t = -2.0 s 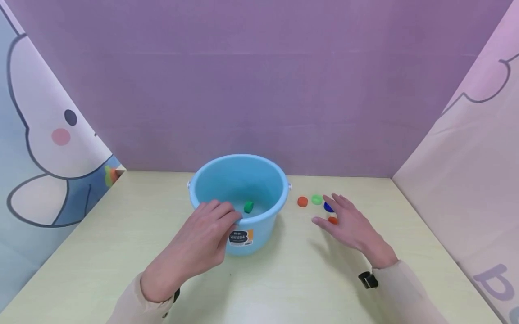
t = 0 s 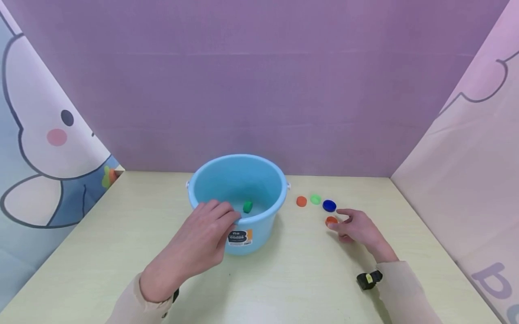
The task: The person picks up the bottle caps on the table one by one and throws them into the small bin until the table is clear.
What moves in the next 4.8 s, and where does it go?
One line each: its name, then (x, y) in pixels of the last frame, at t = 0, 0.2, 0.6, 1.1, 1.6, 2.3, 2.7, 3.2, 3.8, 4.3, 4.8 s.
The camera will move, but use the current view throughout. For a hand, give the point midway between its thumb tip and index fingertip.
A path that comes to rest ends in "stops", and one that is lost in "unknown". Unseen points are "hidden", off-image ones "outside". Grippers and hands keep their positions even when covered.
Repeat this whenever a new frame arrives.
orange bottle cap: (331, 221) (331, 221) (331, 221) (331, 221) (329, 220) (325, 213) (323, 209) (319, 206) (312, 205) (308, 203) (304, 196)
right hand: (332, 220) (331, 222) (331, 224) (330, 225) (328, 224) (323, 216) (322, 213) (317, 209) (310, 207) (305, 205) (302, 199)

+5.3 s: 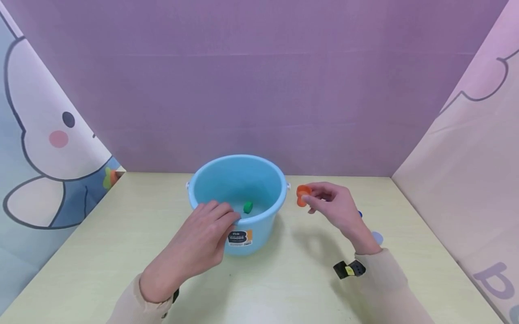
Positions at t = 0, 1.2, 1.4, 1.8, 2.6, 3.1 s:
orange bottle cap: (304, 191) (289, 183) (284, 181) (279, 179) (262, 171) (257, 170)
right hand: (302, 194) (286, 187) (282, 184) (277, 182) (260, 174) (255, 172)

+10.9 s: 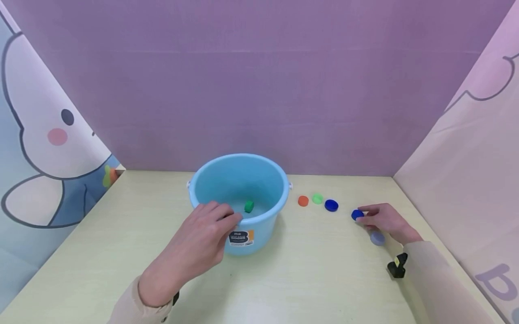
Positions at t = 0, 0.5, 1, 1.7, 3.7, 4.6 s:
small blue bottle cap: (358, 214) (359, 214) (356, 211) (348, 207) (317, 203) (306, 198)
right hand: (357, 216) (358, 217) (355, 214) (347, 207) (315, 205) (306, 202)

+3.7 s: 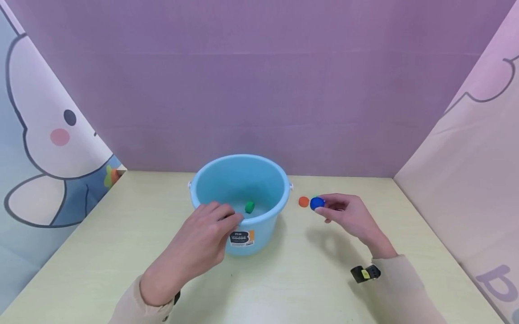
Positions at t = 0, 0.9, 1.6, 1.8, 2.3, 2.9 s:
small blue bottle cap: (317, 203) (307, 198) (299, 189) (296, 188) (289, 181) (277, 172)
right hand: (316, 206) (306, 203) (298, 193) (296, 190) (287, 185) (276, 176)

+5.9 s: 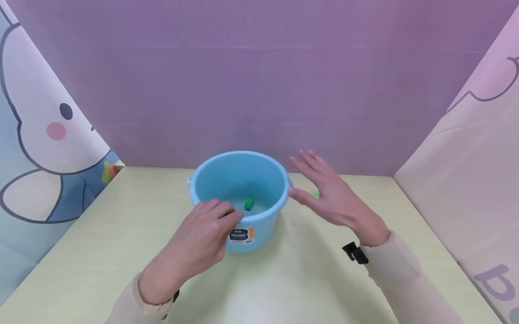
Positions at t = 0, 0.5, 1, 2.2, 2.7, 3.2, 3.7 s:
right hand: (290, 175) (304, 178) unknown

